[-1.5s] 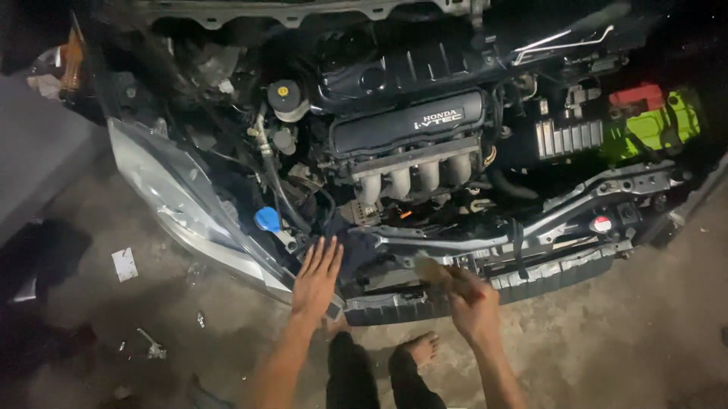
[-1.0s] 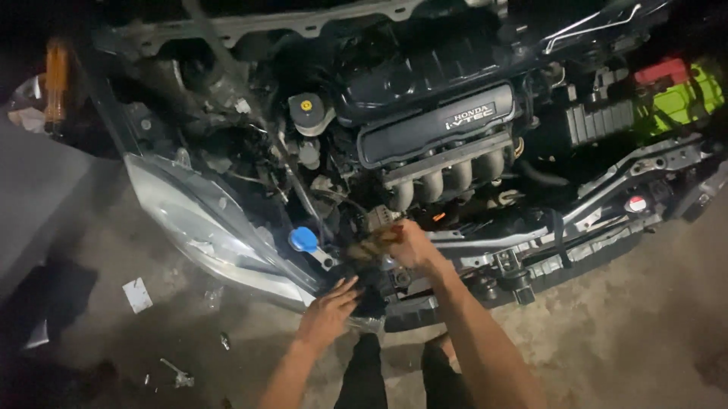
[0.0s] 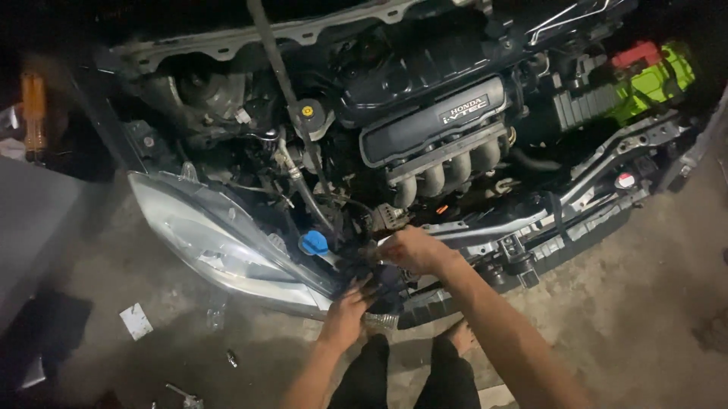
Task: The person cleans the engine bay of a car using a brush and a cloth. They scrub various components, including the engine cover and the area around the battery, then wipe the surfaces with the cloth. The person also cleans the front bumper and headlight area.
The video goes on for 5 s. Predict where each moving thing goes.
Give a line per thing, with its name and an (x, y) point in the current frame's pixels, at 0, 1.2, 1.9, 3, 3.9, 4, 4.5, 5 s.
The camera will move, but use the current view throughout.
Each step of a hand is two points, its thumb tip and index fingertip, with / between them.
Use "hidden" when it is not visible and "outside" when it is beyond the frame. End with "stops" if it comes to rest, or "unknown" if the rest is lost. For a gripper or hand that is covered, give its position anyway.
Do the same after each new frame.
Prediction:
yellow paintbrush with red tip: (381, 250) (473, 287) (499, 304) (508, 307) (421, 250) (394, 259) (369, 251) (348, 275)
dark blue cloth: (375, 286) (388, 251) (378, 267) (464, 229) (360, 282) (358, 286) (355, 316) (351, 325)
left hand: (361, 311)/(372, 298) (381, 274)/(390, 249) (350, 291)/(375, 267) (450, 242)/(478, 220) (342, 311)/(359, 285) (338, 314)/(354, 293) (343, 324)/(350, 312) (338, 337)/(350, 327)
right hand: (381, 257)/(377, 256) (478, 287)/(471, 280) (503, 301)/(494, 299) (508, 301)/(499, 300) (419, 261)/(418, 247) (394, 263)/(395, 266) (370, 242)/(367, 256) (341, 283)/(343, 283)

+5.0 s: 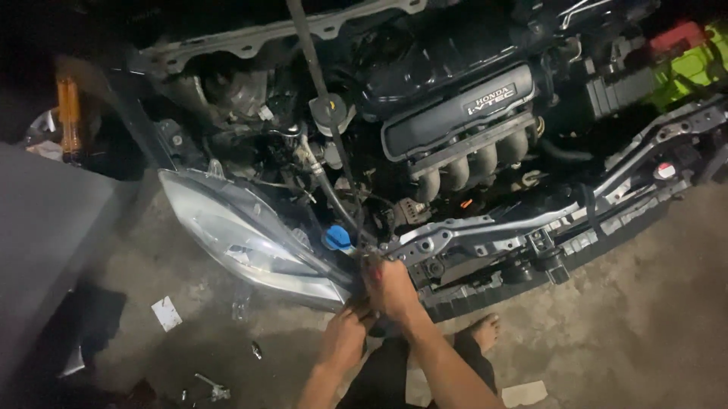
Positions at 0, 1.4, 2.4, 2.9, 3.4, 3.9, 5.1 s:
yellow paintbrush with red tip: (373, 268) (521, 303) (566, 299) (547, 293) (463, 271) (462, 271) (502, 263)
dark blue cloth: (375, 318) (422, 248) (460, 233) (431, 244) (408, 253) (408, 247) (475, 229)
left hand: (362, 329)/(374, 320) (412, 261)/(426, 237) (444, 254)/(456, 221) (412, 268)/(423, 236) (387, 284)/(417, 250) (390, 281)/(419, 249) (469, 248)/(468, 216)
right hand: (366, 276)/(368, 275) (533, 302)/(526, 299) (576, 295)/(567, 291) (556, 284)/(545, 287) (464, 271)/(458, 265) (462, 267)/(456, 262) (499, 274)/(489, 268)

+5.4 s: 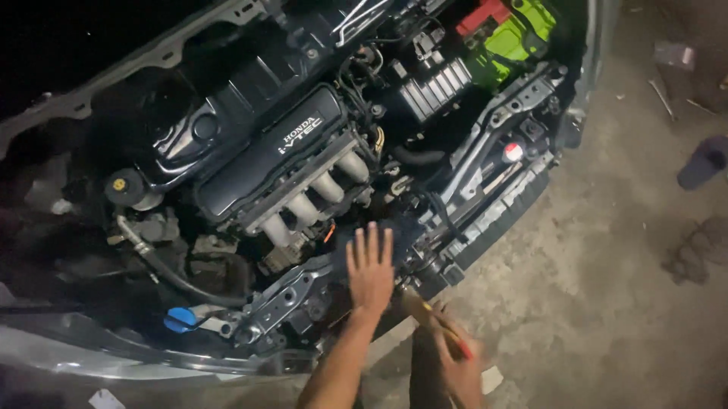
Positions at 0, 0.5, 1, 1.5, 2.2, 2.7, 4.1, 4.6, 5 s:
yellow paintbrush with red tip: (435, 320) (460, 296) (461, 315) (454, 303) (394, 265) (343, 272) (255, 327) (239, 344) (232, 347)
dark blue cloth: (381, 244) (378, 248) (366, 258) (359, 263) (342, 266) (234, 349) (232, 351) (268, 400) (177, 378)
left hand: (396, 268)/(388, 229) (378, 268)/(381, 231) (365, 275)/(360, 234) (359, 276)/(356, 236) (337, 281)/(331, 252) (242, 387)/(226, 349) (232, 393)/(235, 367) outside/(265, 400) (194, 389)/(181, 362)
right hand: (435, 330)/(430, 316) (456, 294)/(450, 289) (459, 312)/(451, 304) (453, 300)/(448, 297) (387, 267)/(388, 259) (342, 292)/(344, 282) (253, 334)/(261, 333) (240, 357)/(233, 341) (227, 352)/(231, 352)

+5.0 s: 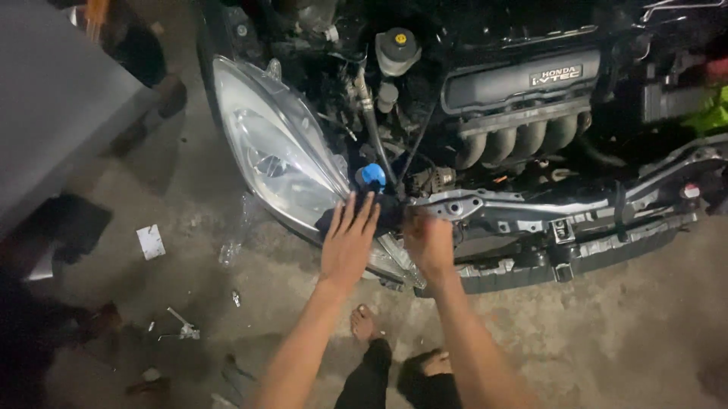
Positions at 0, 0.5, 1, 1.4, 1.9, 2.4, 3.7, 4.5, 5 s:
yellow paintbrush with red tip: (412, 218) (405, 233) (399, 241) (389, 240) (380, 232) (364, 239) (304, 278) (273, 240) (280, 235)
dark blue cloth: (364, 217) (363, 217) (363, 214) (360, 212) (308, 209) (299, 224) (263, 222) (238, 223) (243, 227)
left hand: (369, 234)/(378, 205) (365, 246)/(379, 215) (362, 244)/(380, 217) (362, 240)/(377, 218) (280, 224)/(300, 209) (281, 232)/(292, 221) (253, 234)/(254, 223) (234, 234)/(243, 227) (238, 237)/(243, 226)
right hand: (406, 220)/(407, 223) (396, 232)/(397, 226) (393, 240)/(398, 234) (384, 242)/(386, 236) (374, 230)/(389, 225) (361, 235)/(365, 230) (303, 285)/(305, 278) (267, 244)/(269, 234) (279, 245)/(276, 237)

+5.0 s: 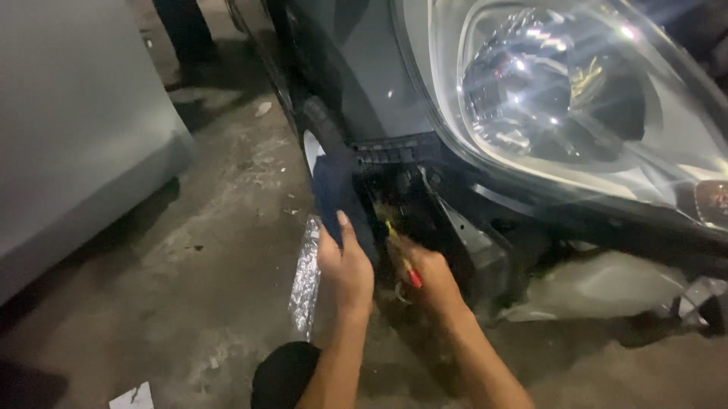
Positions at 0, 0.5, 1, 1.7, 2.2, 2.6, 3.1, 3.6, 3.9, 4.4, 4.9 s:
yellow paintbrush with red tip: (397, 243) (414, 253) (412, 272) (425, 251) (408, 274) (423, 350) (460, 345) (488, 344) (500, 316) (409, 214) (412, 225)
dark blue cloth: (340, 199) (349, 195) (356, 196) (361, 192) (372, 199) (380, 201) (399, 207) (403, 212) (417, 227) (341, 179) (323, 178)
left hand: (336, 215)/(336, 207) (345, 216)/(342, 206) (355, 212)/(350, 205) (360, 212)/(365, 209) (374, 222)/(372, 219) (401, 233)/(392, 205) (419, 241)/(415, 220) (422, 241)/(424, 222) (432, 268)/(434, 260) (345, 203)/(344, 210) (336, 200)/(353, 217)
right hand: (397, 266)/(390, 247) (415, 271)/(404, 256) (415, 294)/(423, 301) (430, 289)/(423, 271) (418, 314)/(401, 287) (421, 362)/(424, 376) (456, 359)/(448, 345) (481, 354)/(472, 338) (491, 326)/(490, 304) (396, 224)/(402, 207) (399, 238)/(405, 216)

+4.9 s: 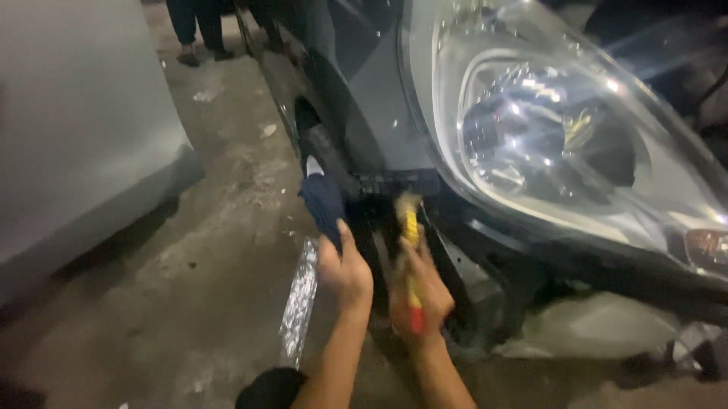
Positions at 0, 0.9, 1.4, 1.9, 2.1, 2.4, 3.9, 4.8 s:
yellow paintbrush with red tip: (412, 256) (411, 250) (393, 249) (450, 315) (481, 347) (534, 366) (466, 296) (500, 323)
dark blue cloth: (324, 204) (343, 205) (343, 205) (375, 214) (395, 217) (403, 217) (369, 236) (371, 241)
left hand: (337, 227)/(353, 245) (349, 226)/(357, 232) (350, 219)/(357, 219) (401, 223)/(374, 199) (427, 235)/(397, 216) (428, 219)/(426, 218) (371, 245)/(362, 254) (371, 248)/(370, 252)
right hand: (398, 268)/(405, 246) (401, 238)/(398, 233) (378, 257)/(379, 239) (442, 313)/(443, 298) (476, 344)/(477, 326) (531, 358)/(526, 345) (463, 322)/(458, 299) (515, 357)/(495, 330)

